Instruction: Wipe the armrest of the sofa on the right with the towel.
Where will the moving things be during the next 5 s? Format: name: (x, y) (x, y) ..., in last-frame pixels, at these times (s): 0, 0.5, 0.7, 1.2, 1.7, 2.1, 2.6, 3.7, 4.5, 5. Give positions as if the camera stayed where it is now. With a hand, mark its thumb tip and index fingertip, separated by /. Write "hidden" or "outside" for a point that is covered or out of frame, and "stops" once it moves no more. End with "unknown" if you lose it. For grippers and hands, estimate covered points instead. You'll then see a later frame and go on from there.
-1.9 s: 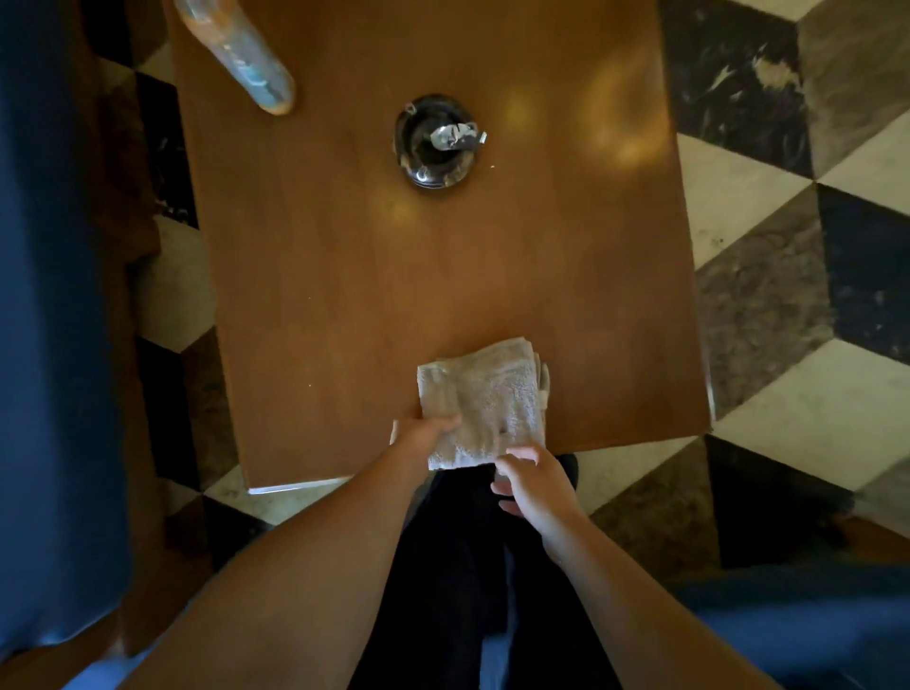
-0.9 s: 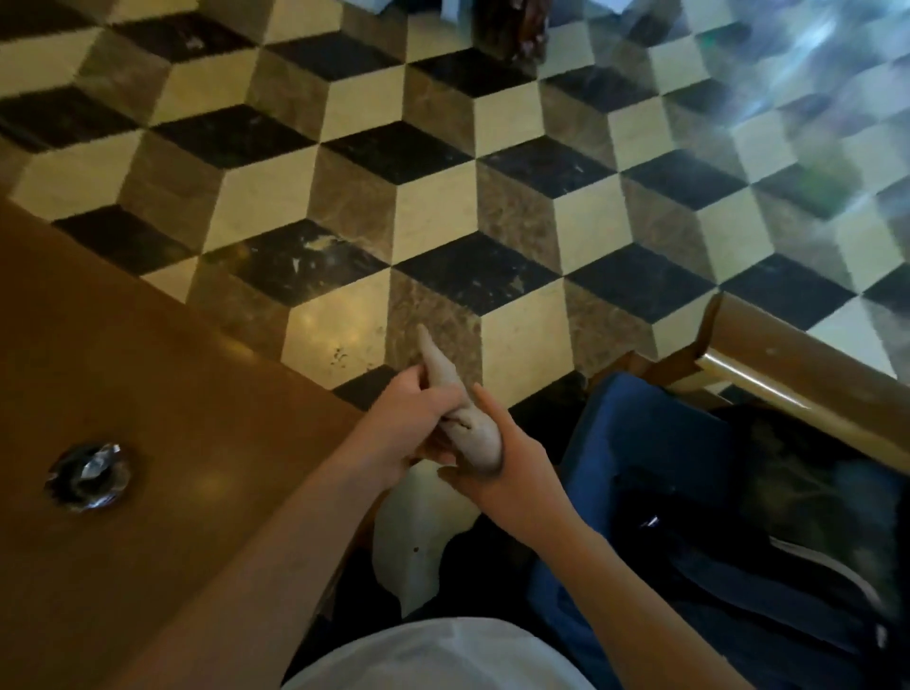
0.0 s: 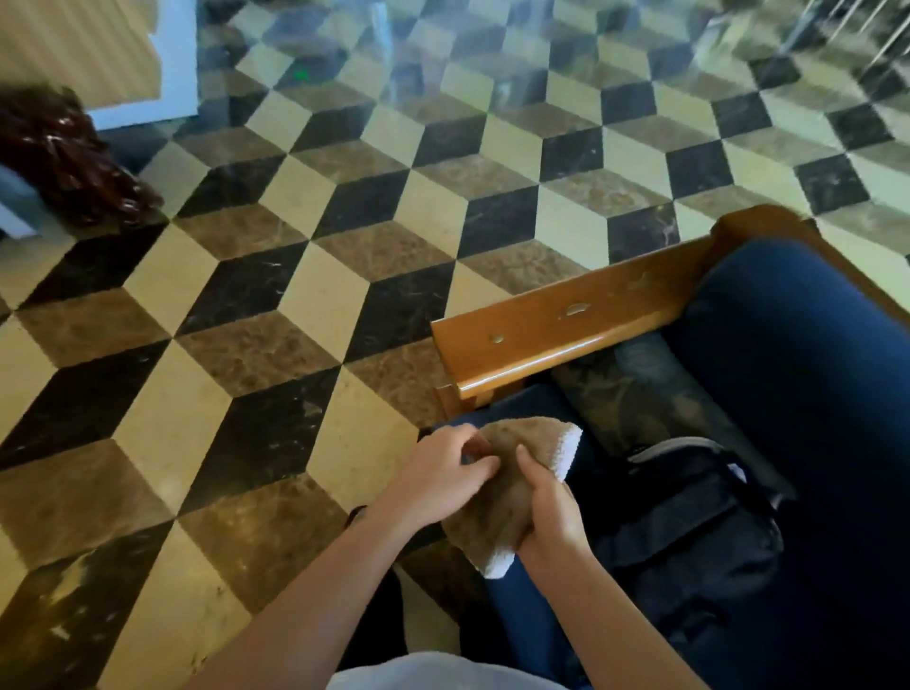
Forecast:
folded gray towel: (509, 487) (425, 367) (434, 338) (484, 267) (517, 268) (438, 292) (467, 322) (477, 355) (540, 318) (594, 298)
left hand: (500, 456)/(495, 455) (416, 364)/(430, 364) (415, 333)/(428, 337) (464, 262)/(465, 271) (524, 262)/(512, 272) (492, 282)/(504, 299) (509, 289)/(521, 302) (523, 287)/(529, 302) (584, 276)/(597, 285) (598, 268)/(615, 282)
right hand: (510, 455)/(505, 461) (457, 360)/(441, 369) (471, 346)/(451, 354) (497, 276)/(486, 291) (515, 279)/(516, 297) (436, 301)/(436, 308) (475, 320)/(464, 356) (476, 338)/(493, 364) (556, 319)/(538, 342) (598, 282)/(603, 321)

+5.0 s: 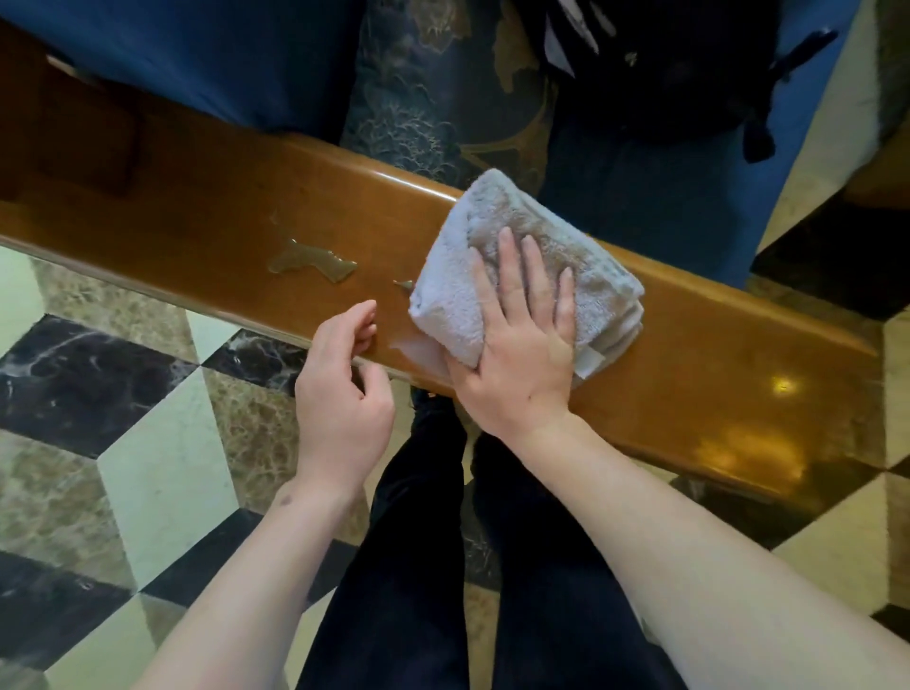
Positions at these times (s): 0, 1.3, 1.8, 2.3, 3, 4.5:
folded gray towel: (523, 285) (426, 273) (260, 227) (272, 258) (672, 348) (239, 231)
left hand: (367, 360)/(370, 302) (200, 296)/(160, 223) (85, 241)/(103, 213) (214, 305)/(220, 245) (641, 374)/(648, 304) (157, 274)/(152, 216)
right hand: (438, 322)/(487, 246) (353, 256)/(449, 237) (181, 257)/(246, 179) (269, 339)/(251, 284) (616, 401)/(630, 331) (211, 310)/(167, 245)

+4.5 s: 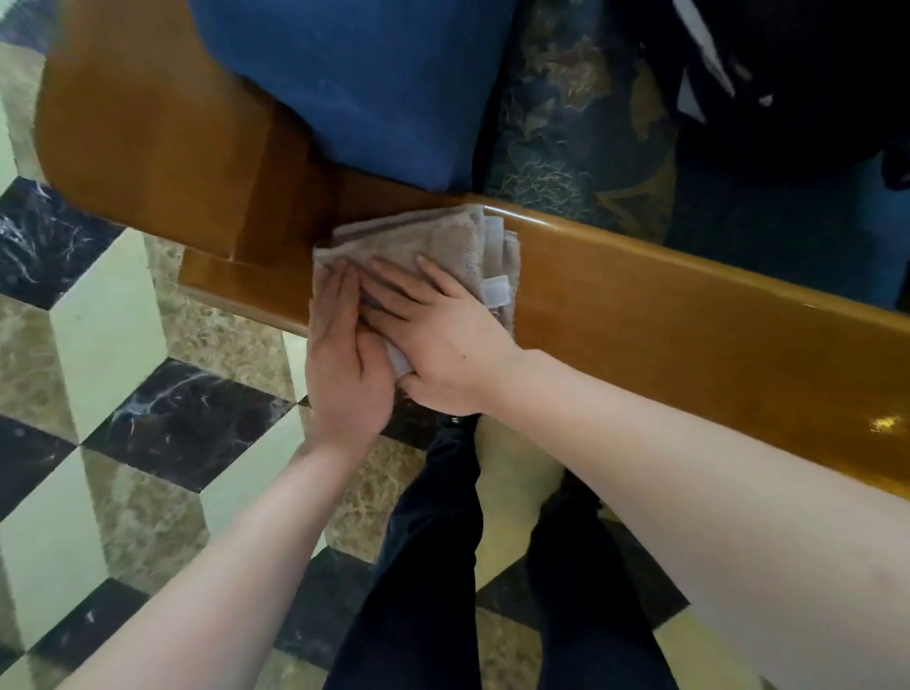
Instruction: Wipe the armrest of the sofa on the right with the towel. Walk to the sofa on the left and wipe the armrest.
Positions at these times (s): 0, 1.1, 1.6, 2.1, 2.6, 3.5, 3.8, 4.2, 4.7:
folded gray towel: (419, 285) outside (416, 315) outside hidden hidden hidden hidden hidden
left hand: (353, 327)/(345, 275) (897, 476)/(868, 415) (308, 378)/(311, 320) outside unknown
right hand: (396, 359)/(357, 300) (846, 485)/outside (347, 349)/(371, 272) outside unknown

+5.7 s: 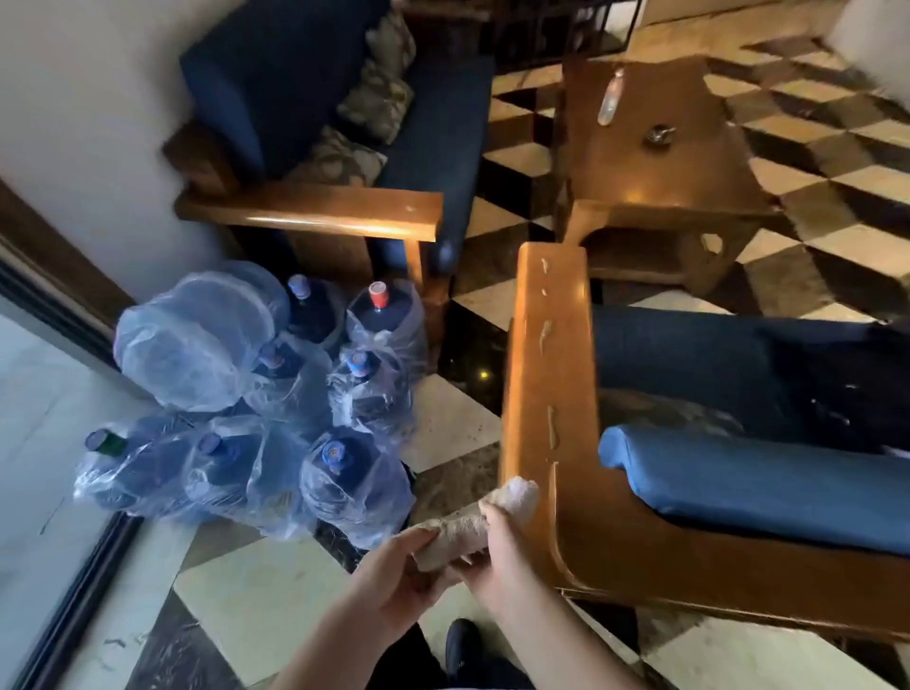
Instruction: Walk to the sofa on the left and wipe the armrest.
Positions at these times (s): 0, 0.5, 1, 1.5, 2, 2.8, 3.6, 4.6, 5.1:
folded gray towel: (472, 529) (491, 445) (537, 410) (541, 405) (529, 422) (566, 399) (550, 446) (572, 306) (561, 352)
left hand: (442, 543)/(447, 537) (459, 437)/(461, 436) (509, 407)/(504, 413) (527, 355)/(520, 355) (532, 369)/(567, 371) (561, 342)/(580, 354) (571, 315)/(586, 331) (534, 264)/(551, 251) (523, 311)/(558, 301)
right hand: (472, 499)/(458, 516) (514, 432)/(513, 438) (547, 416)/(550, 420) (535, 408)/(535, 403) (537, 411)/(522, 414) (554, 367)/(584, 387) (562, 427)/(572, 465) (567, 284)/(594, 299) (532, 334)/(567, 333)

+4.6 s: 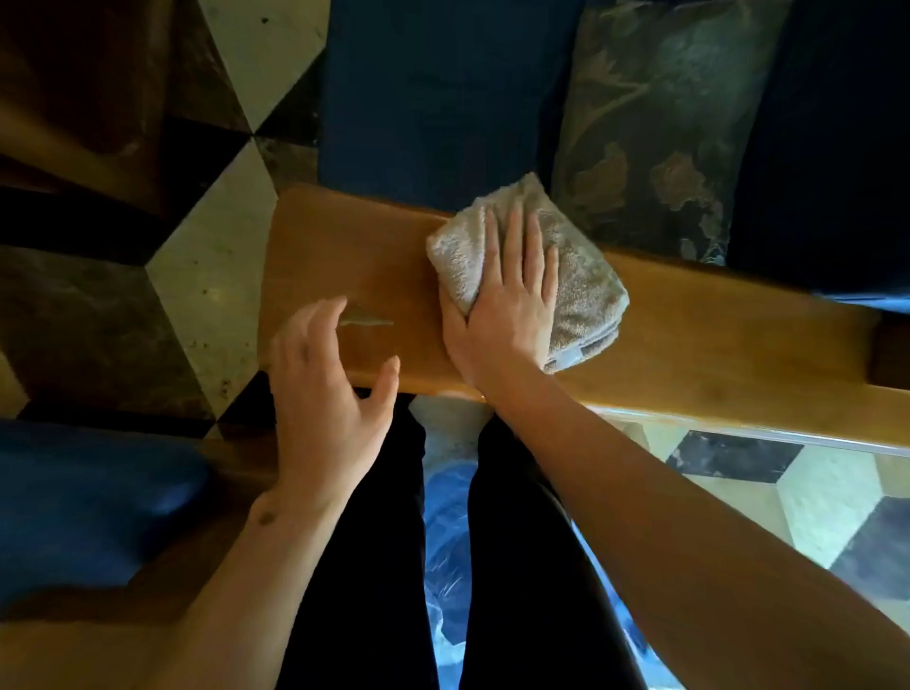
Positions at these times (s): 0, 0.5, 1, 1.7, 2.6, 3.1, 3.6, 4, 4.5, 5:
folded gray towel: (526, 276) (638, 324) (835, 360) (593, 352) (435, 339) (680, 358) (829, 381) (728, 325) (358, 260) (409, 275)
left hand: (395, 361)/(337, 302) (540, 402)/(512, 310) (641, 384)/(598, 272) (349, 366)/(265, 308) (344, 371)/(312, 314) (625, 363)/(620, 303) (710, 380)/(705, 327) (438, 332)/(412, 278) (273, 297)/(237, 260) (379, 324)/(350, 255)
right hand: (447, 271)/(496, 211) (580, 379)/(579, 299) (774, 382)/(801, 326) (533, 314)/(597, 304) (415, 426)/(369, 357) (644, 416)/(634, 345) (769, 411)/(784, 348) (648, 381)/(667, 296) (311, 343)/(284, 257) (369, 352)/(348, 279)

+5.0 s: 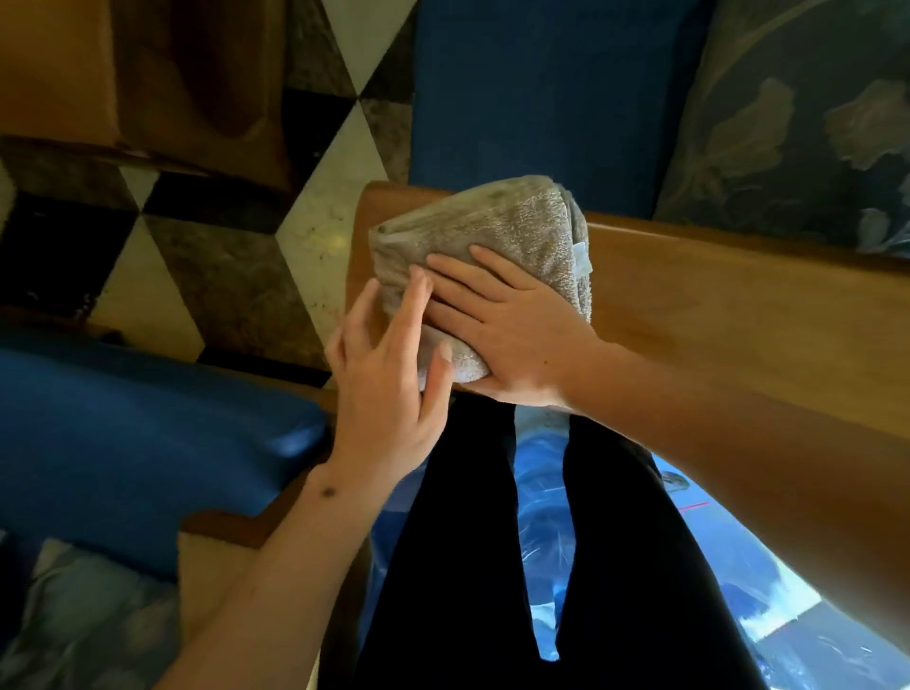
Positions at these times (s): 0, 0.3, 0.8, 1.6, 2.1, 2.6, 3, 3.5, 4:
folded gray towel: (483, 279) (724, 307) outside (450, 295) (88, 432) (64, 598) (192, 641) (283, 626) (230, 596)
left hand: (445, 340)/(419, 268) (678, 363)/(647, 288) outside (398, 398)/(372, 368) (145, 481)/(117, 497) (214, 673)/(190, 675) (318, 590)/(307, 595) (349, 620)/(336, 635) (308, 656)/(293, 666)
right hand: (441, 360)/(422, 284) (652, 380)/(650, 294) outside (398, 384)/(381, 301) (50, 366)/(31, 400) (0, 578)/(55, 602) (232, 680)/(222, 662) (301, 595)/(324, 635) (299, 611)/(233, 615)

